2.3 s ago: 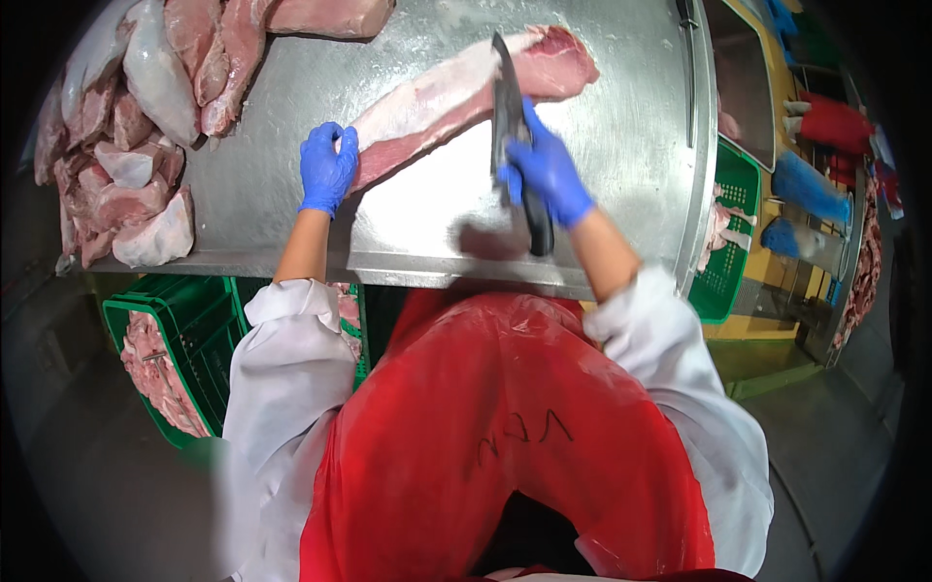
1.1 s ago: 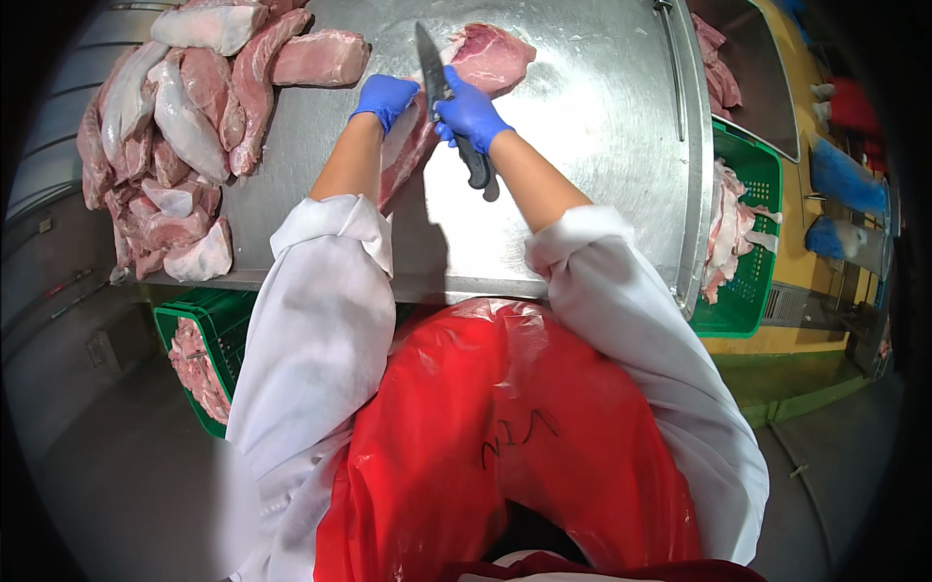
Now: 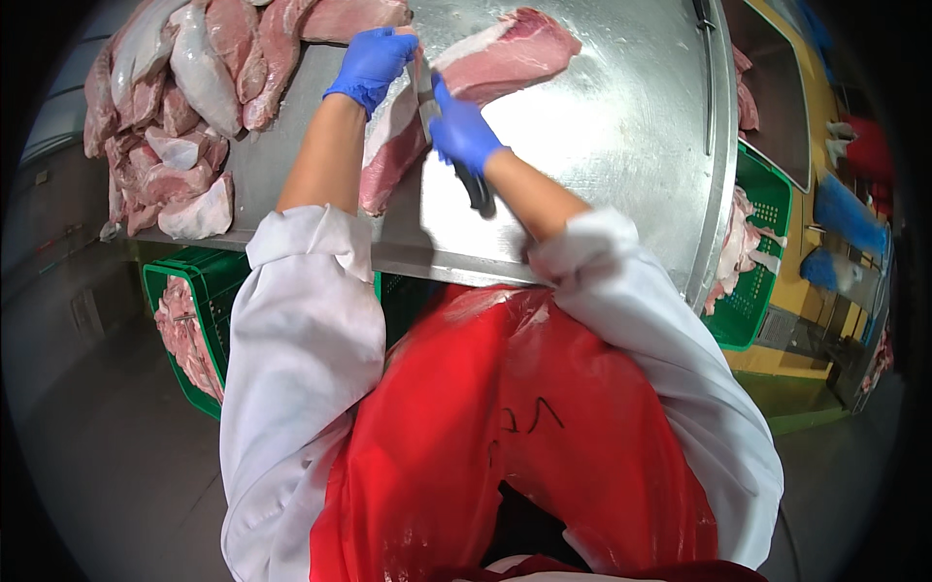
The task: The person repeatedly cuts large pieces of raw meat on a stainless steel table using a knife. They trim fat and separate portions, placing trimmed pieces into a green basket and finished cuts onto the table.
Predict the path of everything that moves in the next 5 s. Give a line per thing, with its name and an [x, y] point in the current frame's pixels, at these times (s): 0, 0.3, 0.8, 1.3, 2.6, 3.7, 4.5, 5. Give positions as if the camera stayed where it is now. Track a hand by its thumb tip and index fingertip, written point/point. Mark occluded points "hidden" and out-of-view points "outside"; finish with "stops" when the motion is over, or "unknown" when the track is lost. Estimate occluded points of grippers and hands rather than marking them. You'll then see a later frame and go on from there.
black-handled butcher knife: [441, 131] [422, 117] [412, 203] [376, 168] [545, 80] [483, 107] [438, 206] [397, 140]
long pink pork loin: [454, 84] [454, 84] [454, 84] [454, 84] [501, 99] [444, 109] stops
thin pale fat strip: [417, 61] [445, 56] [410, 134] [739, 149] hidden hidden hidden hidden
long fat strip with red end: hidden hidden hidden hidden [532, 62] [506, 17] [399, 52] [319, 102]
left hand: [415, 40]/[418, 48] [455, 61]/[449, 70] [481, 68]/[476, 74] [832, 328]/[836, 305] [521, 53]/[514, 50] outside outside outside
right hand: [440, 132]/[445, 89] [421, 163]/[421, 146] [413, 210]/[407, 167] [400, 194]/[389, 145] [540, 101]/[548, 63] [470, 110]/[481, 73] [430, 192]/[437, 141] [395, 172]/[394, 126]

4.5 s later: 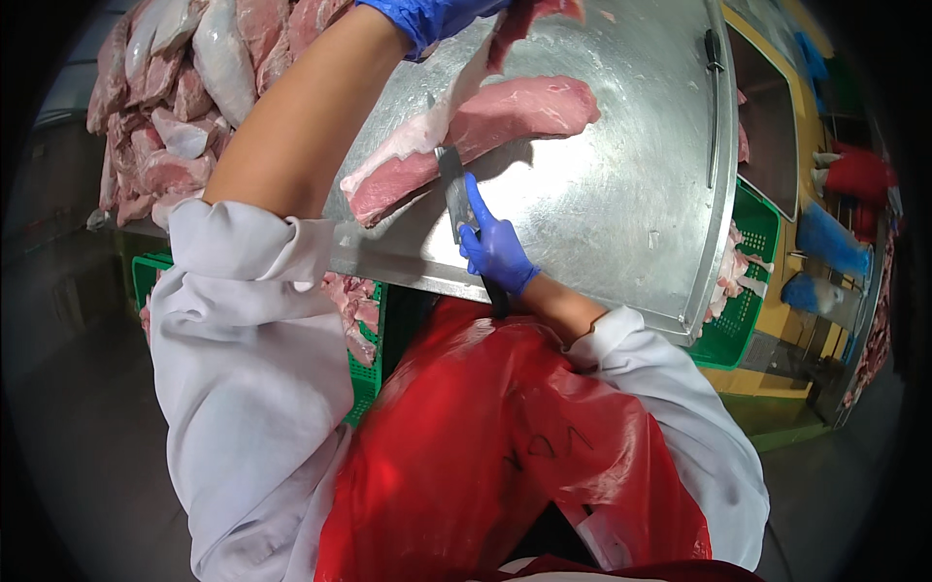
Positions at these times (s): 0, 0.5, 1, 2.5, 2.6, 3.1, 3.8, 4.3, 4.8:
black-handled butcher knife: [465, 221] [425, 150] [391, 267] [584, 87] [586, 89] [584, 112] [571, 218] [539, 245] [475, 253]
long pink pork loin: [466, 128] [466, 128] [466, 128] [523, 167] [521, 163] [527, 173] [522, 152] [515, 156] [515, 156]
long fat strip with red end: [481, 61] [432, 87] [216, 190] hidden hidden hidden hidden hidden hidden
pink meat trimming with white tip: hidden hidden hidden hidden hidden hidden hidden [492, 152] [418, 188]
right hand: [459, 206]/[469, 157] [420, 183]/[423, 136] [388, 248]/[374, 196] [584, 99]/[597, 62] [582, 101]/[600, 64] [578, 124]/[600, 85] [569, 214]/[552, 166] [532, 230]/[517, 181] [476, 258]/[460, 204]

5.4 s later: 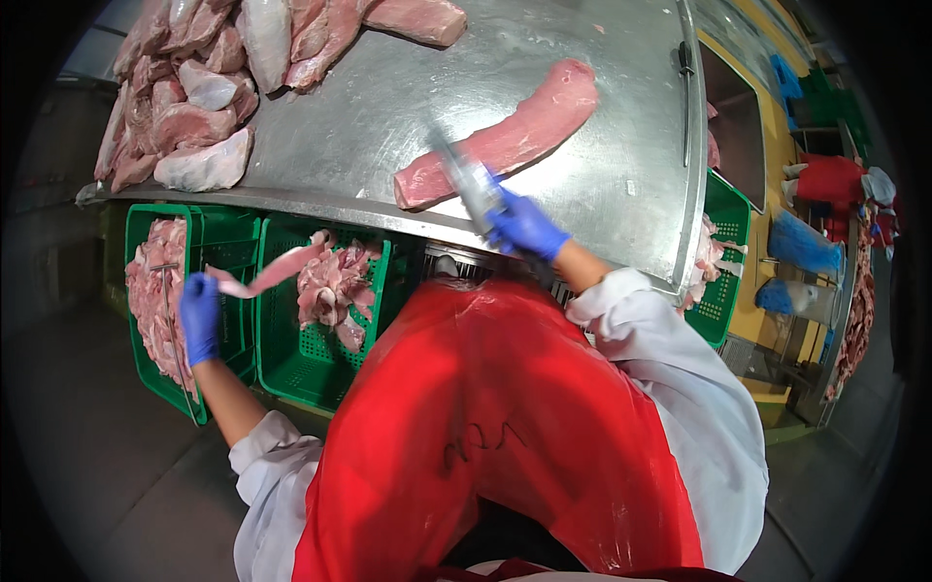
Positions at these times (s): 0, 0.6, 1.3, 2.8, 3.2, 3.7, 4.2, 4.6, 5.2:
black-handled butcher knife: [475, 192] [572, 119] [532, 172] [543, 207] [515, 220] [530, 199] [531, 209] [605, 228] [657, 236]
long pink pork loin: [507, 143] [501, 136] [500, 143] [500, 143] [500, 143] [500, 143] [500, 145] [561, 121] [666, 57]
narrow pink meat trimming: hidden hidden hidden [456, 155] [383, 208] [247, 356] hidden hidden hidden
lean pork loin half: hidden hidden hidden hidden hidden hidden [540, 119] [648, 36] hidden
left hand: [211, 282]/[206, 278] [475, 182]/[473, 175] [380, 162]/[385, 172] [441, 138]/[439, 137] [314, 203]/[307, 196] [201, 366]/[203, 363] [449, 166]/[427, 149] [636, 55]/[611, 35] [646, 69]/[637, 60]
right hand: [485, 210]/[480, 185] [564, 129]/[580, 97] [529, 195]/[542, 157] [557, 211]/[513, 183] [528, 226]/[482, 208] [564, 209]/[528, 177] [548, 228]/[533, 182] [613, 257]/[620, 216] [653, 261]/[670, 229]

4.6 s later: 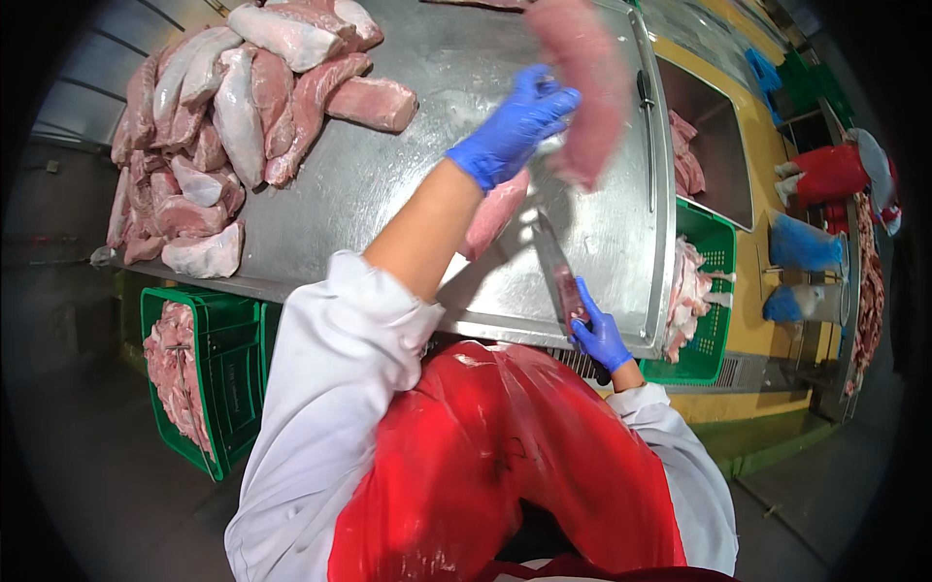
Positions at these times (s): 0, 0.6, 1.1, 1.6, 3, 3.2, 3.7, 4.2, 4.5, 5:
black-handled butcher knife: [566, 294] [627, 289] [621, 315] [599, 324] [573, 277] [594, 254] [574, 140] [571, 163] [559, 198] [548, 191]
long pink pork loin: [495, 208] [599, 110] hidden hidden hidden hidden hidden hidden hidden hidden
pork loin with white fat cover: [370, 102] [370, 102] [380, 100] [355, 127] [546, 208] [550, 192] [559, 178] [562, 173] [529, 166] [555, 169]
left hand: [559, 122]/[540, 99] [588, 123]/[583, 112] [375, 119]/[386, 88] [362, 155]/[377, 130] [482, 143]/[463, 121] [548, 162]/[523, 125] [544, 132]/[541, 101] [545, 133]/[536, 103] [513, 105]/[498, 80] [519, 185]/[519, 147]
right hand: [576, 322]/[580, 280] [625, 316]/[640, 280] [606, 348]/[635, 314] [583, 355]/[615, 322] [555, 287]/[564, 274] [580, 266]/[588, 255] [570, 143]/[585, 117] [566, 158]/[573, 131] [560, 218]/[572, 185] [544, 188]/[557, 159]

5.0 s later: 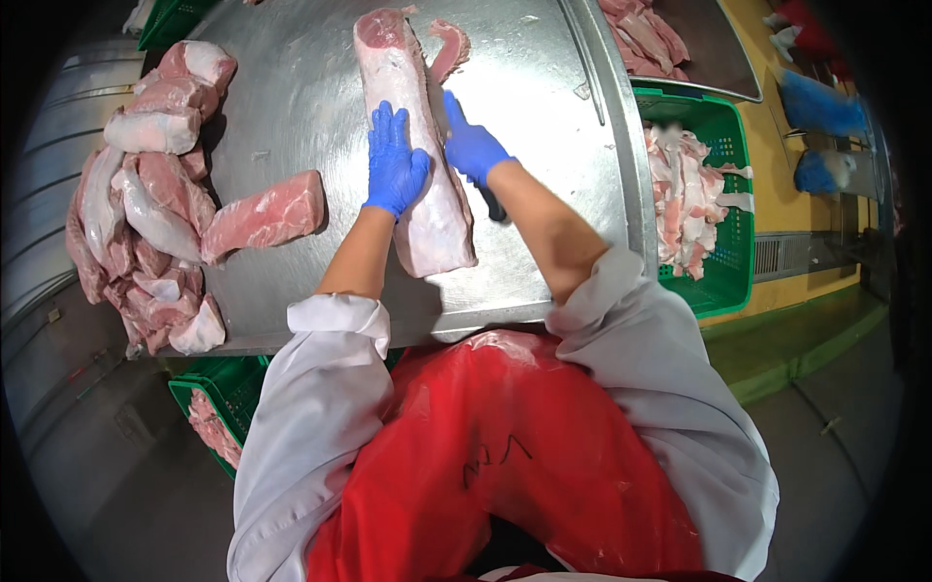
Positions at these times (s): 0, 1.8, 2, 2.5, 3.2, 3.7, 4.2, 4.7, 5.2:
black-handled butcher knife: [456, 145] [531, 343] [629, 343] [653, 292] [583, 232] [674, 297] [652, 273] [652, 250] [526, 117]
pork loin with white fat cover: [414, 145] [319, 151] [334, 158] [334, 158] [335, 149] [327, 167] [426, 175] [411, 153] [406, 164]
long red meat strip: [447, 55] [447, 55] [443, 122] [462, 213] hidden hidden hidden hidden hidden
left hand: [418, 154]/[398, 112] [426, 107]/[404, 69] [508, 89]/[494, 52] [501, 256]/[508, 248] [369, 198]/[329, 169] [292, 163]/[320, 122] [439, 188]/[434, 142] [505, 98]/[493, 96] [470, 113]/[457, 118]
right hand: [448, 145]/[453, 101] [538, 377]/[543, 329] [619, 375]/[649, 329] [649, 325]/[670, 275] [596, 265]/[597, 208] [662, 334]/[691, 293] [649, 306]/[671, 258] [645, 283]/[670, 235] [524, 138]/[535, 87]

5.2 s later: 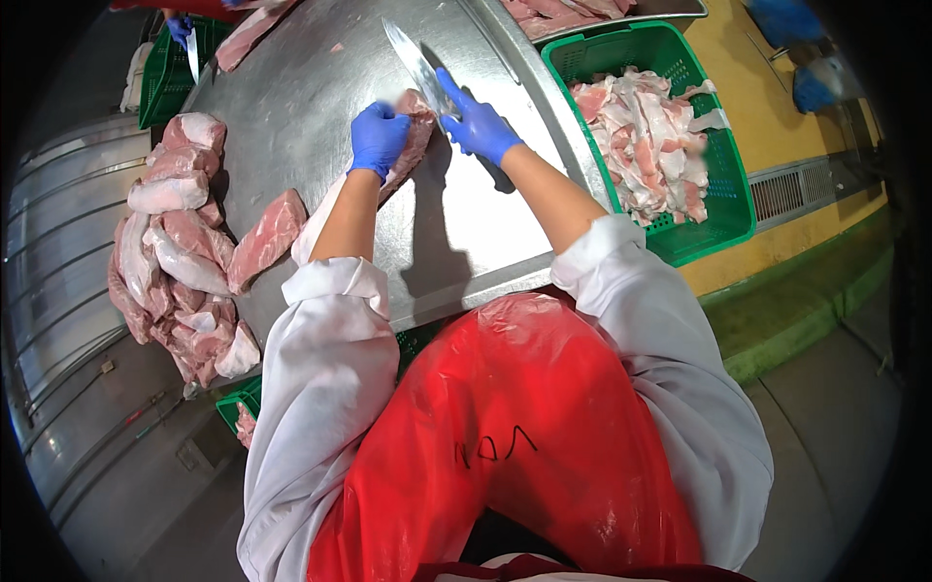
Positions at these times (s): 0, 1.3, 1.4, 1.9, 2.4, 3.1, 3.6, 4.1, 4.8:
black-handled butcher knife: [444, 105] [487, 120] [454, 116] [411, 130] [425, 217] [402, 228] [357, 197] [355, 262] [325, 265]
long fat strip with meaty end: hidden hidden hidden [384, 101] [367, 125] [383, 142] [349, 151] [322, 193] [289, 256]
left hand: [402, 116]/[394, 124] [411, 144]/[395, 143] [411, 137]/[398, 137] [388, 102]/[379, 112] [362, 94]/[364, 105] [410, 95]/[398, 99] [375, 99]/[358, 106] [326, 138]/[305, 144] [251, 259]/[246, 264]
right hand: [447, 123]/[445, 75] [479, 141]/[489, 89] [450, 136]/[454, 85] [419, 151]/[403, 111] [432, 227]/[414, 177] [399, 230]/[393, 185] [359, 221]/[356, 176] [357, 282]/[357, 239] [324, 285]/[327, 259]

